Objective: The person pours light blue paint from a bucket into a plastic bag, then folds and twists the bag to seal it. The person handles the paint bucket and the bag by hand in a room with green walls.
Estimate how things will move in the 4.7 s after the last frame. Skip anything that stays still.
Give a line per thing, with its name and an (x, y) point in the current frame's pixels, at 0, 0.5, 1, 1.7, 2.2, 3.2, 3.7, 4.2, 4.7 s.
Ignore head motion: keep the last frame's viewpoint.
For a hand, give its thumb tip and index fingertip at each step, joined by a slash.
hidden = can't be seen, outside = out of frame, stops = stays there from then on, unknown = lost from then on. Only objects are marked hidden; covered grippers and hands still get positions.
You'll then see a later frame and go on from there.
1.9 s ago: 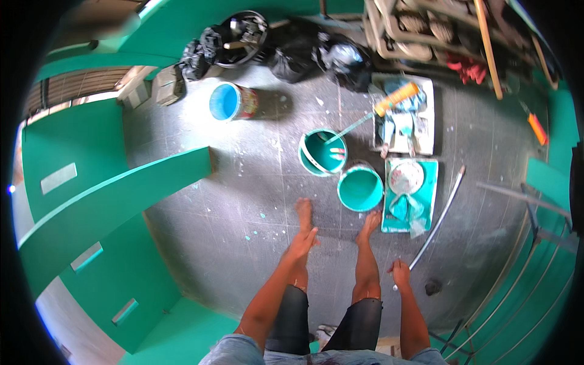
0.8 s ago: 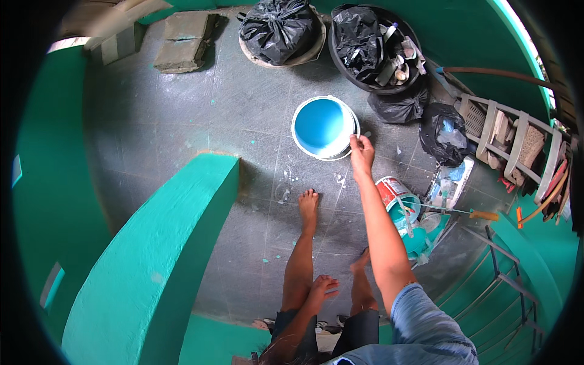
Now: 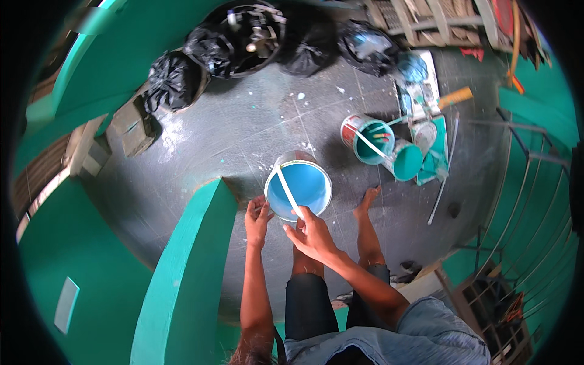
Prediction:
white Tulip paint bucket with blue interior: (298, 187) (352, 200) (381, 197) (384, 191) (387, 186) (392, 187) stops
left hand: (265, 203)/(265, 198) (335, 212)/(329, 211) (378, 203)/(373, 203) (384, 198)/(382, 200) (386, 192)/(385, 192) (399, 182)/(397, 183) (401, 180)/(398, 180) (400, 178)/(397, 178) (404, 174)/(403, 177)
right hand: (287, 227)/(295, 208) (363, 234)/(369, 224) (394, 224)/(399, 213) (402, 215)/(404, 210) (403, 206)/(407, 202) (413, 196)/(417, 192) (415, 194)/(419, 189) (417, 191)/(418, 185) (424, 185)/(421, 180)

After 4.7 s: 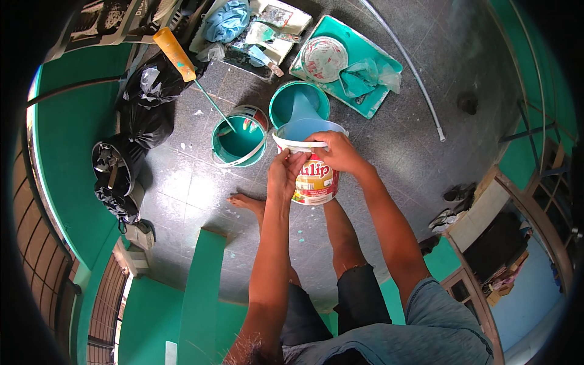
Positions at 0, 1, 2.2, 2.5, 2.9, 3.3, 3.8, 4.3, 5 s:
white Tulip paint bucket with blue interior: (311, 162) (309, 162) (308, 161) (308, 163) (306, 164) (308, 166) (261, 195) (198, 188) (190, 180)
left hand: (286, 150)/(295, 150) (280, 142)/(288, 144) (277, 165)/(283, 169) (275, 164)/(283, 161) (276, 173)/(285, 169) (290, 185)/(290, 188) (267, 220)/(260, 213) (209, 208)/(214, 202) (210, 253)/(214, 246)
right hand: (315, 148)/(308, 143) (313, 140)/(305, 136) (309, 135)/(300, 130) (309, 140)/(301, 134) (310, 134)/(303, 126) (317, 197)/(307, 194) (278, 231)/(271, 227) (283, 213)/(287, 212) (301, 163)/(308, 163)

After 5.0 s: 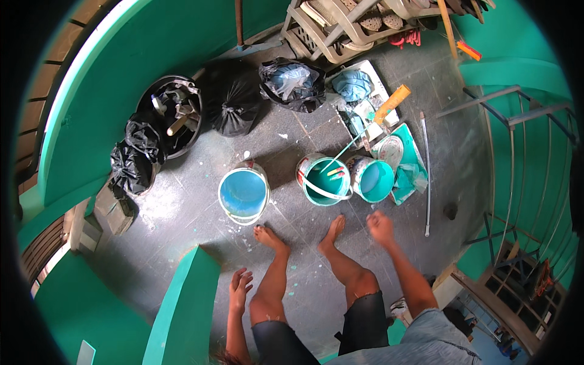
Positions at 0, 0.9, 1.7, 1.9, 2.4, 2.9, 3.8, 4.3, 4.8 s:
left hand: (245, 275)/(245, 269) (258, 224)/(255, 219) (257, 229)/(253, 224) (252, 232)/(247, 225) (243, 230)/(238, 224) (245, 228)/(239, 222) (249, 227)/(244, 221) (249, 229)/(244, 222) (254, 228)/(249, 222)
right hand: (369, 219)/(372, 221) (355, 76)/(360, 76) (358, 82)/(362, 81) (354, 80)/(359, 79) (335, 85)/(341, 80) (341, 83)/(348, 80) (344, 83)/(349, 80) (344, 84)/(350, 81) (352, 78)/(355, 75)

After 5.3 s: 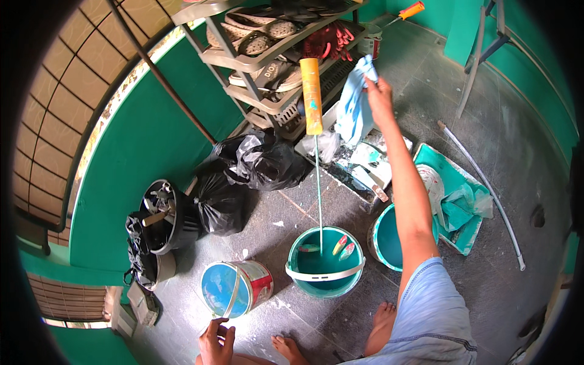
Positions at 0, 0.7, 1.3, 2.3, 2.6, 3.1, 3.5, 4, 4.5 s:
knotted plastic bag of light blue paint: (354, 109) (388, 130) (392, 131) (225, 313) (225, 306) (236, 284) (259, 274) (256, 271) (232, 275)
left hand: (231, 331)/(228, 322) (215, 314)/(190, 304) (235, 297)/(199, 283) (271, 335)/(205, 286) (264, 324)/(215, 269) (252, 309)/(271, 271) (260, 303)/(284, 285) (253, 293)/(270, 281) (243, 272)/(259, 266)
right hand: (364, 78)/(361, 78) (411, 66)/(403, 62) (453, 41)/(428, 24) (206, 302)/(193, 296) (197, 298)/(193, 299) (181, 260)/(187, 262) (214, 251)/(223, 249) (215, 250)/(222, 239) (233, 302)/(219, 243)

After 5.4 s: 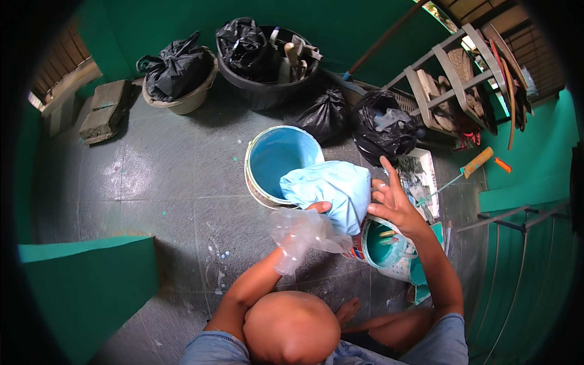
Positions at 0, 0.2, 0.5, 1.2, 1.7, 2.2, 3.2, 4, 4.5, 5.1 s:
knotted plastic bag of light blue paint: (330, 195) (327, 195) (326, 198) (313, 190) (313, 186) (316, 191) (288, 149) (284, 160) (293, 150) (321, 125)
left hand: (324, 201)/(336, 189) (320, 204)/(330, 181) (312, 207)/(327, 178) (294, 200)/(315, 175) (302, 197)/(315, 173) (311, 200)/(330, 167) (227, 141)/(259, 149) (209, 145)/(223, 152) (227, 130)/(226, 142) (240, 76)/(253, 89)
right hand: (369, 209)/(383, 160) (376, 195)/(372, 168) (367, 183)/(356, 167) (343, 177)/(364, 139) (321, 220)/(345, 159) (352, 179)/(352, 167) (345, 115)/(341, 117) (332, 107)/(327, 110) (364, 113)/(358, 118) (402, 112)/(393, 115)

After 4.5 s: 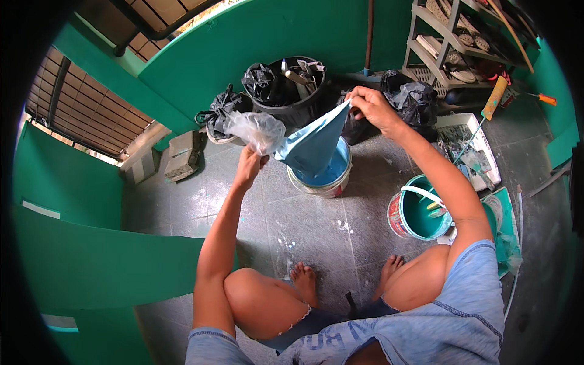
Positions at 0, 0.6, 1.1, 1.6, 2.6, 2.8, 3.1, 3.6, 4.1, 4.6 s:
knotted plastic bag of light blue paint: (309, 145) (316, 121) (319, 120) (317, 119) stops
left hand: (263, 145)/(267, 153) (251, 110)/(265, 114) (251, 107)/(265, 114) (248, 108)/(262, 115) (245, 107)/(261, 112) stops
right hand: (350, 99)/(348, 104) (382, 83)/(378, 89) (386, 79)/(384, 89) (387, 77)/(388, 88) (389, 73)/(390, 86) (388, 71)/(391, 87) (390, 73)/(387, 83) (389, 71)/(388, 82) (388, 70)/(390, 83) (387, 74)/(385, 83)

